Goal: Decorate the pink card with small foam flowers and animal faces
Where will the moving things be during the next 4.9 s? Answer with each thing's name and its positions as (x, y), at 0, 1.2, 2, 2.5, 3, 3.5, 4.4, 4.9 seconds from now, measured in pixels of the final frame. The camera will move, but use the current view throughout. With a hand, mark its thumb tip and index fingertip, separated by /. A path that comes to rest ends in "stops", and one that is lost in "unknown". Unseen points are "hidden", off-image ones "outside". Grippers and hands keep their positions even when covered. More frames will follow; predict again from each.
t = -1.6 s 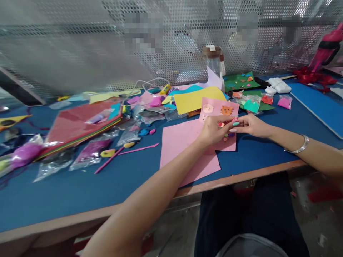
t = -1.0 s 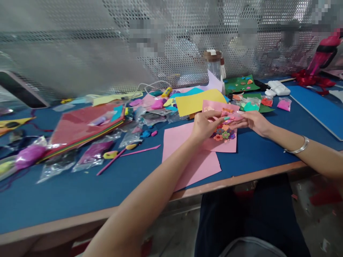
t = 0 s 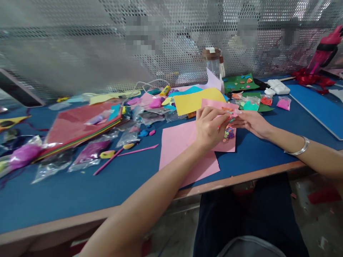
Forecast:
small lump of pink clay: (234, 114) (238, 124) (235, 118) (233, 121) (234, 121) (232, 122) (235, 125) (232, 113)
left hand: (230, 118)/(231, 117) (236, 129)/(229, 130) (231, 127)/(228, 130) (236, 128)/(225, 128) (234, 125)/(229, 124) (229, 117)/(225, 126) (236, 121)/(238, 122) (226, 111)/(223, 113)
right hand: (235, 113)/(232, 117) (236, 117)/(232, 133) (234, 117)/(235, 126) (232, 124)/(234, 132) (235, 128)/(236, 135) (232, 123)/(236, 130) (230, 131)/(233, 137) (236, 113)/(236, 119)

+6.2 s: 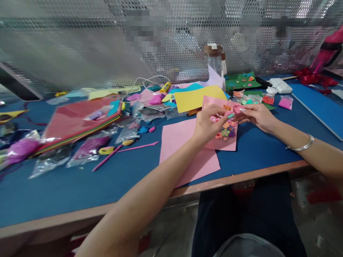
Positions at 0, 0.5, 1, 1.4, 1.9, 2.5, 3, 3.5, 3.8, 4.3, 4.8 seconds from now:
small lump of pink clay: (236, 110) (238, 125) (234, 111) (236, 118) (238, 124) (236, 112) (237, 120) (232, 112) (238, 121) (232, 115) (232, 120)
left hand: (231, 115)/(229, 116) (237, 124)/(235, 118) (227, 112)/(225, 112) (234, 119)/(231, 106) (238, 122)/(239, 124) (228, 112)/(221, 107) (238, 118)/(236, 121) (226, 107)/(222, 102) (239, 121)/(239, 116) (227, 112)/(225, 112) (229, 119)/(229, 115)
right hand: (238, 111)/(235, 114) (235, 129)/(233, 127) (239, 111)/(240, 117) (235, 126)/(227, 121) (235, 124)/(234, 126) (242, 112)/(238, 113) (234, 127)/(231, 130) (236, 127)/(228, 117) (232, 133)/(226, 130) (236, 116)/(233, 119) (233, 117)/(227, 123)

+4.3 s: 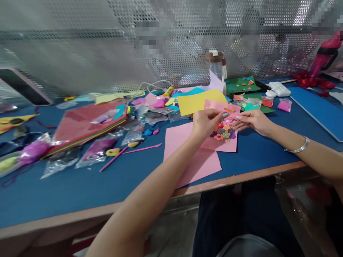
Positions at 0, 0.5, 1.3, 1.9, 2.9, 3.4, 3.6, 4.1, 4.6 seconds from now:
left hand: (227, 114)/(226, 115) (229, 121)/(230, 118) (235, 120)/(236, 119) (223, 114)/(221, 117) (230, 117)/(227, 115) (235, 119)/(232, 118) (235, 122)/(231, 113) (234, 119)/(235, 117) (224, 110)/(220, 106)
right hand: (236, 118)/(234, 121) (233, 119)/(228, 125) (236, 116)/(233, 116) (236, 121)/(233, 119) (238, 116)/(237, 112) (237, 118)/(236, 116) (234, 126)/(232, 116) (234, 123)/(237, 123) (239, 113)/(238, 109)

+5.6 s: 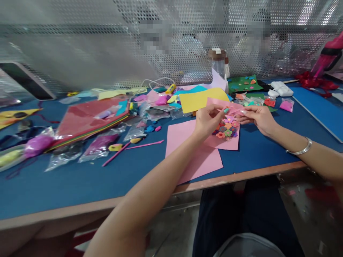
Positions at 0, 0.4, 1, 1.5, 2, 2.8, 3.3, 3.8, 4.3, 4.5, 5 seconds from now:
small lump of pink clay: (235, 112) (239, 116) (238, 116) (240, 112) (237, 115) (237, 121) (238, 117) (240, 116) (237, 122) (236, 119) (239, 115)
left hand: (229, 110)/(226, 111) (239, 120)/(235, 118) (236, 118)/(238, 120) (235, 118)/(232, 121) (232, 113)/(228, 118) (234, 117)/(231, 121) (233, 117)/(235, 115) (237, 117)/(238, 115) (233, 115)/(232, 122) (230, 113)/(230, 121) (236, 126)/(236, 119)
right hand: (240, 112)/(240, 112) (239, 113)/(242, 114) (237, 122)/(237, 110) (243, 107)/(241, 105) (236, 118)/(234, 113) (234, 125)/(235, 120) (236, 124)/(235, 114) (237, 118)/(236, 120) (234, 126)/(235, 130) (235, 122)/(238, 127) (237, 119)/(237, 123)

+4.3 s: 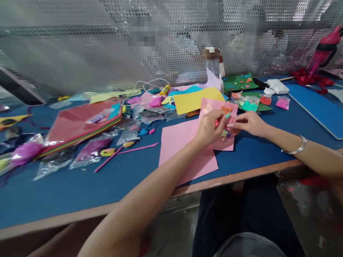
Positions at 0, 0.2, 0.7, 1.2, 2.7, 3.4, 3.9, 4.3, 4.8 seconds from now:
small lump of pink clay: (232, 122) (231, 118) (234, 114) (233, 120) (230, 108) hidden hidden (231, 115) (234, 114)
left hand: (228, 115)/(227, 122) (225, 113)/(225, 121) (231, 126)/(231, 118) (229, 121)/(230, 124) (221, 113)/(224, 110) (227, 123)/(231, 113) (239, 127)/(243, 117) (228, 119)/(233, 115) (229, 119)/(232, 114)
right hand: (229, 126)/(230, 130) (230, 122)/(233, 127) (232, 119)/(233, 123) (232, 121)/(232, 124) (234, 110)/(233, 113) (245, 102)/(255, 113) (245, 97)/(229, 113) (248, 97)/(232, 105) (234, 111)/(233, 114)

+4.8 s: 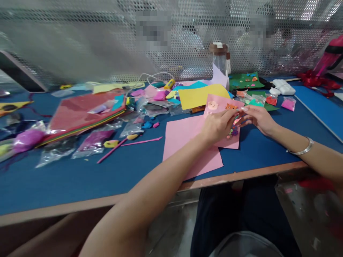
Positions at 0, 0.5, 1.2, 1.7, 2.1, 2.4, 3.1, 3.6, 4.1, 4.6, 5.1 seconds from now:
small lump of pink clay: (241, 112) (241, 116) (241, 122) (242, 110) (242, 112) (241, 114) (241, 115) (239, 116) (239, 117) hidden hidden
left hand: (235, 117)/(238, 113) (242, 124)/(243, 114) (242, 125)/(232, 128) (229, 111)/(230, 113) (225, 112)/(230, 107) (227, 113)/(227, 113) (226, 114)/(232, 112) (228, 114)/(232, 114) (233, 116)/(236, 112) (228, 120)/(234, 118) (231, 133)/(232, 138)
right hand: (241, 109)/(240, 112) (239, 117)/(239, 124) (238, 119)/(238, 131) (242, 110)/(245, 117) (241, 114)/(241, 117) (242, 115)/(242, 118) (241, 117)/(244, 114) (240, 115)/(239, 115) (239, 117)/(239, 120) (238, 133)/(235, 128) (239, 134)/(235, 129)

